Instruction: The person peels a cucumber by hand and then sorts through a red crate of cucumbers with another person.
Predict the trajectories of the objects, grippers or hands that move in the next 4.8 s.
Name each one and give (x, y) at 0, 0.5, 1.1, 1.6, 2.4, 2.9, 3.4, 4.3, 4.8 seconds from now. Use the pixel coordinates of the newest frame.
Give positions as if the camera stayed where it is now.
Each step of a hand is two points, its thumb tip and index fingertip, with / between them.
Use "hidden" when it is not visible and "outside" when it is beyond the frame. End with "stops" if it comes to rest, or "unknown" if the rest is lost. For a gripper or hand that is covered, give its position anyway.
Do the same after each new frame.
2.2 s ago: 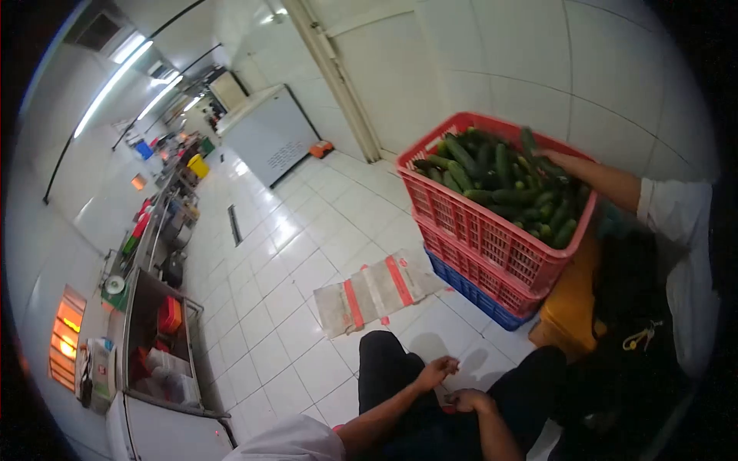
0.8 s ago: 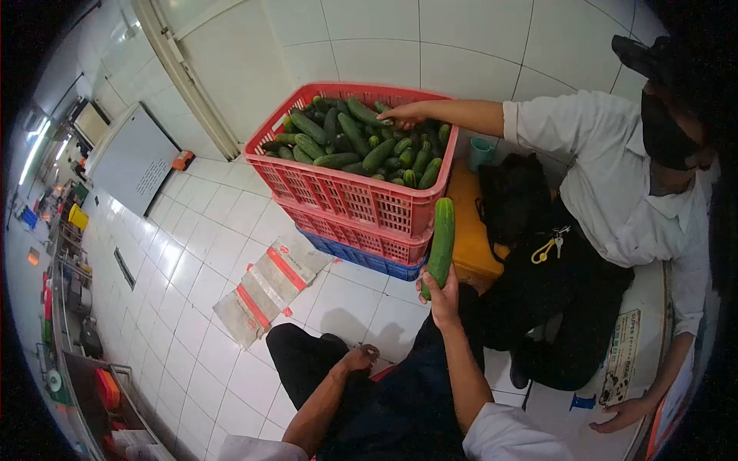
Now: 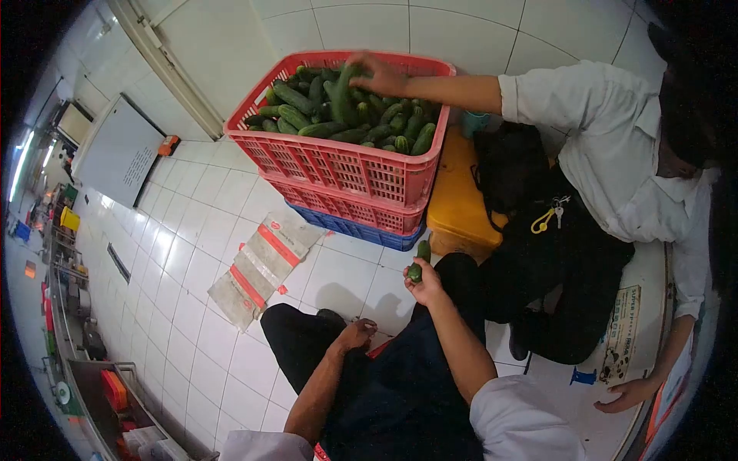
long green cucumber: (420, 260) (417, 259) (417, 233) (423, 226) (385, 283) (349, 323) (357, 315) (352, 308) (350, 301)
left hand: (374, 335)/(374, 330) (370, 340)/(375, 331) (370, 340)/(374, 333) (374, 327)/(375, 325) (371, 311)/(369, 311) (321, 301)/(334, 304) (326, 294)/(336, 294) (357, 303)/(365, 309) (354, 299)/(354, 300)
right hand: (414, 259)/(415, 263) (411, 260)/(410, 265) (415, 248)/(405, 253) (418, 245)/(410, 247) (389, 283)/(388, 291) (364, 341)/(364, 320) (386, 337)/(387, 313) (368, 333)/(377, 317) (369, 328)/(376, 311)

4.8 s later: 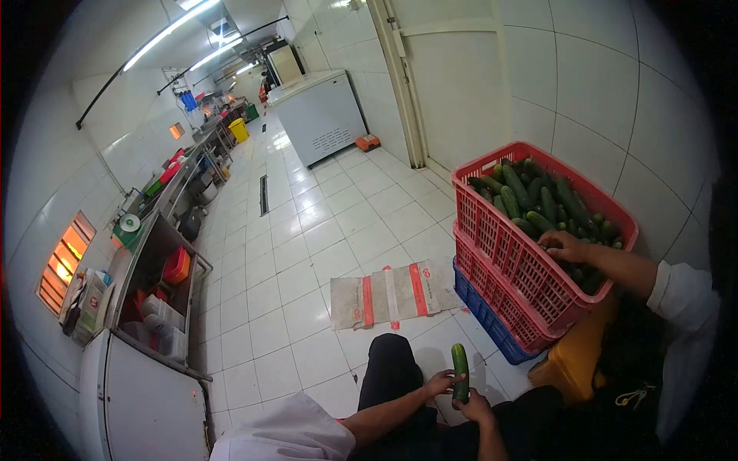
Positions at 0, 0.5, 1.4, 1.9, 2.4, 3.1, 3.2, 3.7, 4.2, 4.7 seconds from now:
long green cucumber: (460, 373) (478, 401) (593, 389) (572, 222) (553, 224) (560, 219) (558, 218) (552, 219) (556, 223) (556, 225)
right hand: (455, 402)/(468, 394) (482, 381)/(474, 384) (616, 319)/(642, 317) (585, 423)/(605, 381) (544, 242)/(552, 228) (550, 237)/(547, 230) (550, 238)/(548, 224) (549, 235)/(561, 204) (558, 234)/(568, 223) (557, 239)/(564, 217)

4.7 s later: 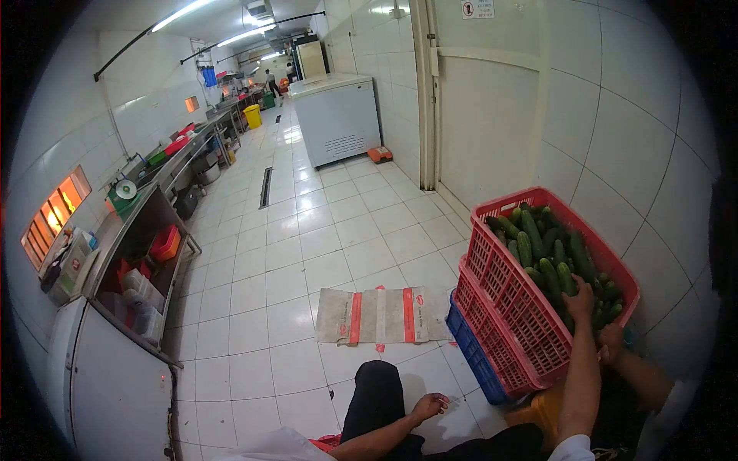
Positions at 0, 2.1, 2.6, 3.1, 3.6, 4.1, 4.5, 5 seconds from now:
long green cucumber: (567, 282) hidden hidden hidden hidden hidden (581, 301) (581, 301)

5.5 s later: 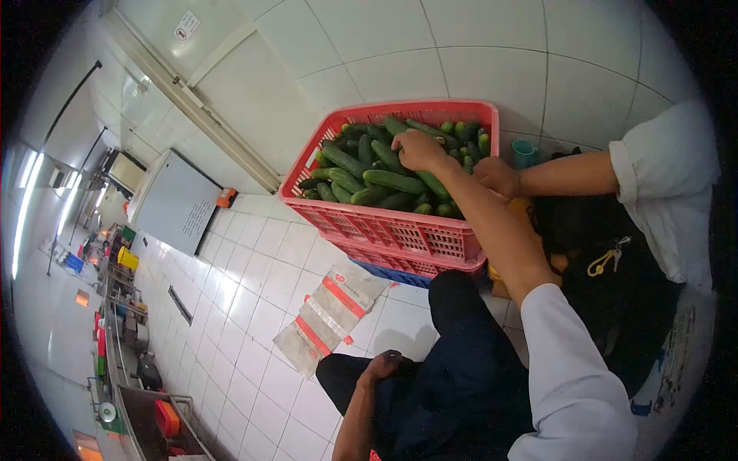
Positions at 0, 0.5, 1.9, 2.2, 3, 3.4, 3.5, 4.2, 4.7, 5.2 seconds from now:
green cucumber with pale tip: (394, 181) (355, 179) (374, 187) (371, 194) (379, 180) (383, 173) (386, 170) (358, 195) hidden hidden
right hand: (401, 156)/(396, 150) (377, 203)/(355, 188) (369, 196)/(370, 190) (374, 186)/(373, 182) (362, 203)/(358, 201) (383, 159)/(382, 157) (390, 155)/(388, 153) (363, 195)/(355, 190) (364, 199)/(363, 191) (364, 198)/(365, 190)

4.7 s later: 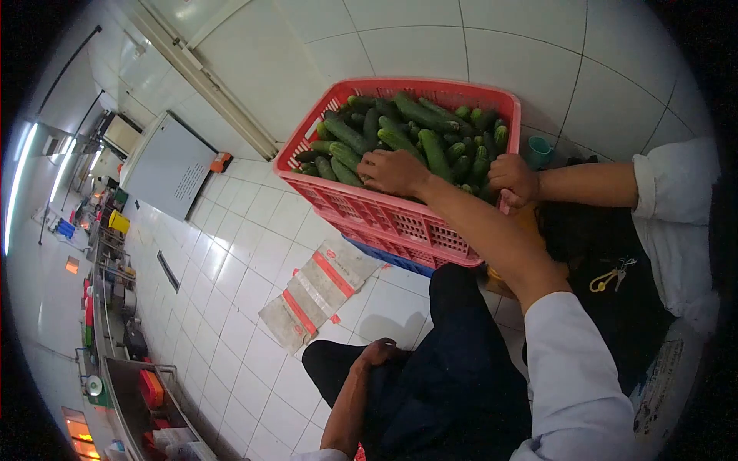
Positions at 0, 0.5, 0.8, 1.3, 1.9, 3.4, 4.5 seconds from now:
right hand: (368, 182)/(367, 173) (367, 181)/(370, 172) (369, 175)/(370, 165) (383, 149)/(388, 137) (385, 152)/(389, 139) (395, 153)/(400, 140) (393, 152)/(398, 138)

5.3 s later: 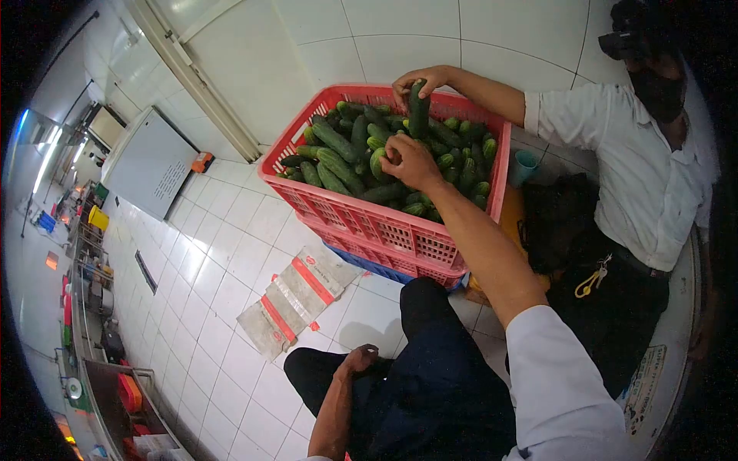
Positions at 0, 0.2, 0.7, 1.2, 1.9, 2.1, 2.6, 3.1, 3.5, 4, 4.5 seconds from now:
long green cucumber: hidden hidden hidden hidden hidden hidden hidden hidden (392, 160) (383, 153) (384, 143)
green cucumber with pale tip: (381, 165) (380, 164) (379, 164) (381, 163) (380, 165) (379, 164) (379, 164) (363, 180) stops
right hand: (385, 162)/(392, 152) (384, 158)/(389, 147) (383, 159)/(389, 147) (385, 161)/(391, 150) (385, 159)/(394, 154) (385, 160)/(395, 155) (384, 157)/(389, 144) (390, 172)/(400, 169) (400, 159)/(408, 153) (391, 170)/(389, 139) (392, 157)/(394, 122)

